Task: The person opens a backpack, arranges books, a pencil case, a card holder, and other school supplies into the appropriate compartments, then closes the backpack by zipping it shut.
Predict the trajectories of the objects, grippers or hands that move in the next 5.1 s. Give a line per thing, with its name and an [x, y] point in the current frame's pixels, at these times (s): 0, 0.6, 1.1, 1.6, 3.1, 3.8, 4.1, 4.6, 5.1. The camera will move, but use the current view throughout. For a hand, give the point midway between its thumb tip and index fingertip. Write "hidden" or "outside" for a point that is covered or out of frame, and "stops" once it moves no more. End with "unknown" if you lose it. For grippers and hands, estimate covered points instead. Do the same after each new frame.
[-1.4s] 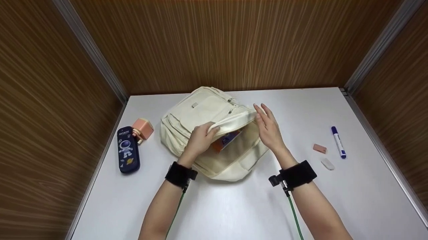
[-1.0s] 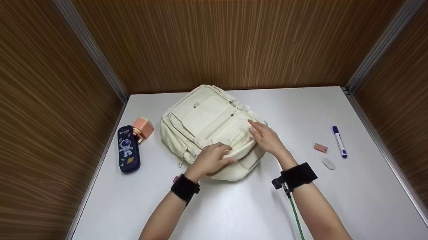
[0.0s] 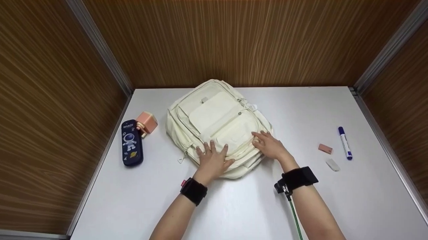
cream backpack: [219, 128] [230, 126] [239, 127] [239, 127] [240, 126] stops
left hand: [235, 150] [231, 147] [230, 146] [226, 139] [198, 132] [200, 144] [201, 147] [202, 155] [206, 159]
right hand: [257, 135] [257, 143] [260, 151] [236, 137] [235, 137] [235, 135] [235, 132] stops

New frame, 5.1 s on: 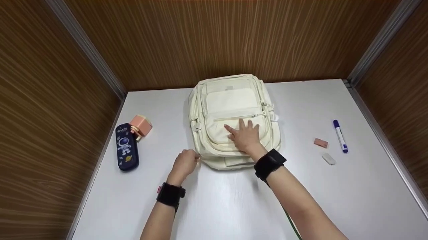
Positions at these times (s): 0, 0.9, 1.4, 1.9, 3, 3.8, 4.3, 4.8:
left hand: [201, 159] [215, 164] [209, 164] [210, 151] [212, 150] [212, 151] [239, 148] [249, 148]
right hand: [230, 129] [230, 132] [215, 161] [216, 162] [242, 157] [265, 157] stops

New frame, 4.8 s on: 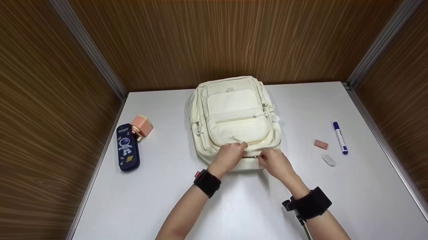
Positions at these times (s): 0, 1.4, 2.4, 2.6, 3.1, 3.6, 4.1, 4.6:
left hand: [250, 149] [242, 160] [236, 166] [236, 167] [238, 165] [238, 153] stops
right hand: [264, 157] [287, 144] [283, 128] [283, 125] [282, 122] [275, 112] [272, 115] [273, 116]

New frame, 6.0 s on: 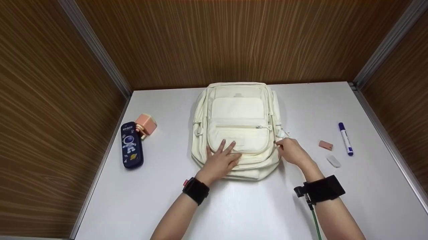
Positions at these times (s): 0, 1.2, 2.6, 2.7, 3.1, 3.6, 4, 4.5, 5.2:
left hand: [244, 156] [244, 156] [244, 162] [240, 161] [221, 160] [215, 160] [210, 153] [205, 135] [204, 119]
right hand: [280, 146] [266, 163] [260, 159] [261, 158] [262, 157] [246, 159] [249, 157] [251, 151] [253, 150]

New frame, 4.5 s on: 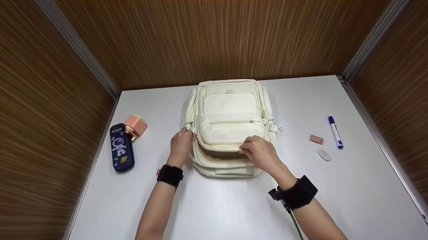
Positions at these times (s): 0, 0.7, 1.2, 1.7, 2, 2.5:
left hand: [196, 135] [194, 118] [208, 128] [213, 141] [209, 134] [209, 122]
right hand: [243, 149] [244, 148] [244, 144] [243, 147] [251, 136] [258, 114]

